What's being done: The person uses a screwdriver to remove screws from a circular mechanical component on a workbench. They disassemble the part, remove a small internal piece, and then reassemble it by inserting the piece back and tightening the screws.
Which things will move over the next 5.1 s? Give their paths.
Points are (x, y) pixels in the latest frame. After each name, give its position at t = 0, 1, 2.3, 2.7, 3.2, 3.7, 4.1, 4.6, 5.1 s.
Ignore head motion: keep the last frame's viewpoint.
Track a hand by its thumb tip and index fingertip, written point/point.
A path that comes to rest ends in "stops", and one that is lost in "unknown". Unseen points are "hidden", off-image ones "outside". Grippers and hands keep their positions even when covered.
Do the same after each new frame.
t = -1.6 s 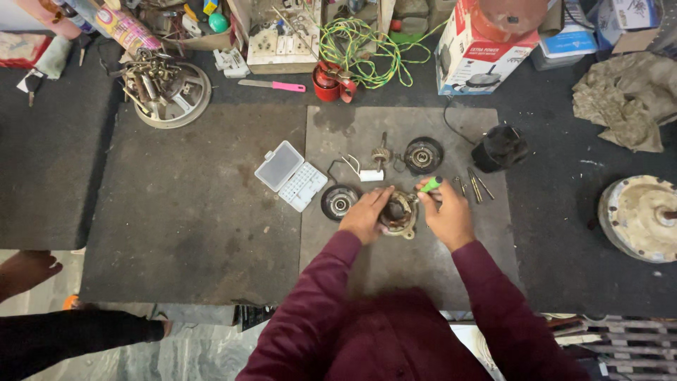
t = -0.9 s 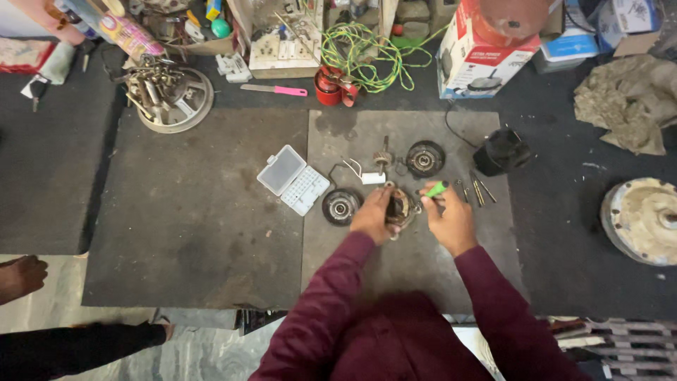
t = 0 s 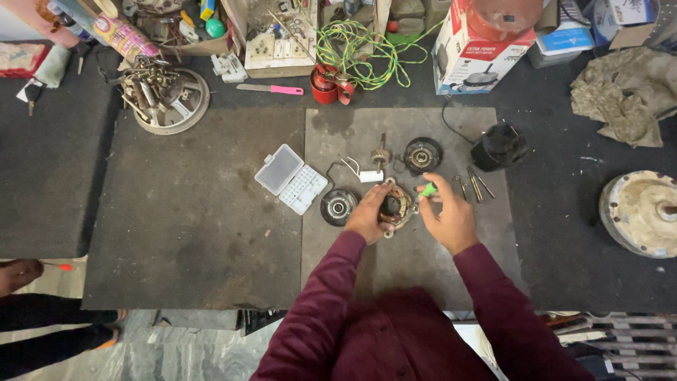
green-handled screwdriver: (425, 193) (426, 187) (422, 190) (419, 201) (411, 211) (411, 211) (413, 213) (405, 211) (404, 213)
left hand: (392, 230)/(390, 185) (392, 229)/(389, 183) (393, 231)/(383, 183) (381, 226)/(387, 185) stops
right hand: (421, 197)/(426, 173) (424, 186)/(425, 169) (415, 193)/(423, 182) (410, 204)/(417, 192) (402, 215)/(409, 203) (404, 215)/(411, 203) (404, 216)/(413, 204) (400, 217)/(404, 194) (401, 214)/(401, 198)

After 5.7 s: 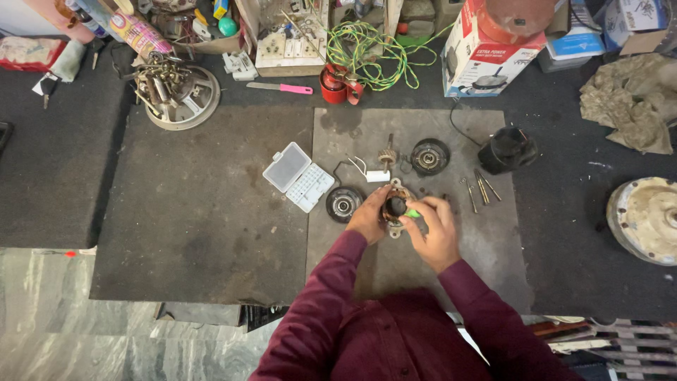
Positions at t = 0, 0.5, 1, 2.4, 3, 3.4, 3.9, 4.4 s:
green-handled screwdriver: (410, 213) (412, 211) (415, 212) (431, 205) (426, 219) (425, 207) (416, 215) (423, 217)
left hand: (386, 224)/(390, 184) (386, 227)/(381, 178) (386, 228)/(382, 180) (400, 229)/(393, 185) (404, 212)/(385, 179) (403, 210)/(384, 178) (398, 208)/(384, 178) (402, 214)/(386, 178)
right hand: (405, 218)/(412, 203) (404, 218)/(411, 196) (405, 216)/(414, 200) (415, 205)/(419, 198) (413, 212)/(415, 205) (408, 203)/(413, 196) (402, 209)/(403, 202) (409, 215)/(411, 208)

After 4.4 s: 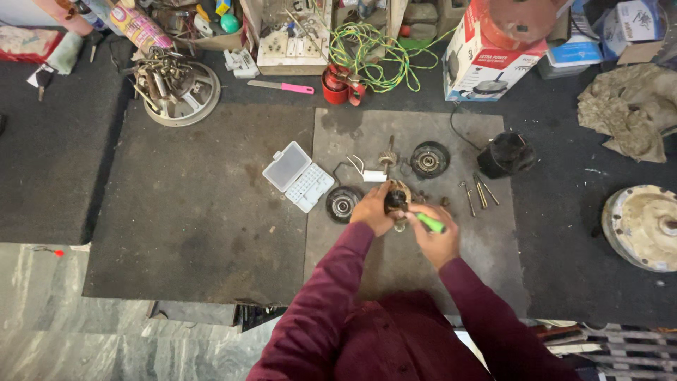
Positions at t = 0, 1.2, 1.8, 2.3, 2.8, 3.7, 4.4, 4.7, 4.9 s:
green-handled screwdriver: (423, 219) (420, 206) stops
thin metal rod tool: (470, 199) (467, 193) (437, 203) (426, 204) (425, 205) (439, 202) (438, 203) (427, 211) (426, 212)
left hand: (402, 215)/(386, 180) (410, 223)/(394, 186) stops
right hand: (410, 217)/(412, 209) (455, 208)/(462, 199) (438, 207)/(434, 198) (420, 202)/(425, 203) (428, 201)/(429, 202) (429, 198)/(430, 192) (428, 198)/(426, 191) (415, 209)/(420, 203) (417, 212)/(421, 200)

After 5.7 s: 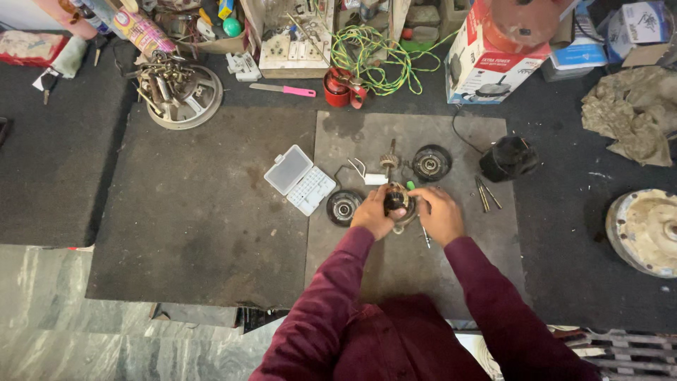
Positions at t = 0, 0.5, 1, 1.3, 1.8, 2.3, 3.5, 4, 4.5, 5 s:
thin metal rod tool: hidden hidden hidden hidden hidden (422, 204) (440, 201) stops
left hand: (404, 212)/(384, 183) (396, 205)/(378, 180) (393, 202)/(386, 181) (395, 204)/(389, 181) (395, 204)/(389, 182) (400, 216)/(390, 185) (402, 230)/(395, 190) stops
right hand: (420, 200)/(412, 191) (421, 205)/(407, 190) (415, 209)/(421, 186) (416, 211)/(423, 190) (415, 212)/(421, 189) (412, 203)/(412, 192) (433, 197)/(435, 186) (404, 210)/(409, 195) (410, 202)/(414, 196) (413, 202)/(415, 195)

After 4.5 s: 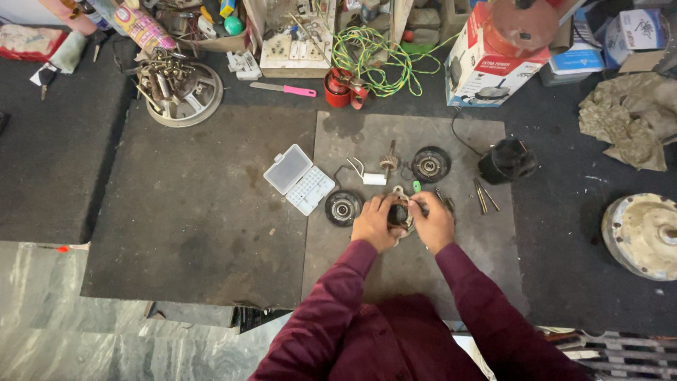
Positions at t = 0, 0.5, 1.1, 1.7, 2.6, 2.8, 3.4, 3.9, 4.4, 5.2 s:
round motor stator with copper windings: (400, 215) (400, 215) (400, 214) (399, 214) (397, 215) (397, 215) (397, 215) (395, 223) (398, 218) (402, 199)
left hand: (402, 235)/(394, 194) (402, 234)/(396, 197) (402, 233)/(396, 196) (402, 234)/(395, 196) (397, 236)/(386, 196) (395, 237)/(384, 197) (383, 231)/(383, 196) (390, 231)/(391, 202) (397, 246)/(400, 194) (403, 210)/(391, 183)
right hand: (411, 204)/(415, 198) (413, 204)/(415, 197) (414, 206)/(418, 200) (410, 206)/(414, 204) (412, 210)/(419, 200) (409, 210)/(414, 202) (390, 232)/(395, 221) (396, 231)/(395, 224) (404, 218)/(400, 213) (407, 218)/(418, 189)

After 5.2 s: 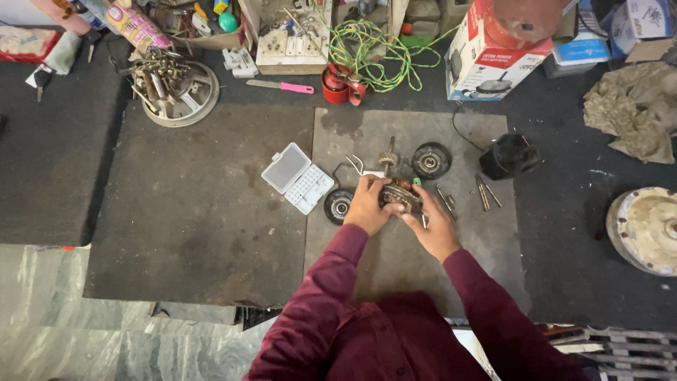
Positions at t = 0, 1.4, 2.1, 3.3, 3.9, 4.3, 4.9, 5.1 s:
left hand: (401, 209)/(388, 181) (391, 217)/(383, 194) stops
right hand: (405, 217)/(416, 187) (399, 212)/(402, 200) (401, 209)/(404, 204) (407, 206)/(409, 201) (396, 205)/(394, 195) (403, 203)/(402, 197) (405, 203)/(407, 201) (406, 203)/(408, 201)

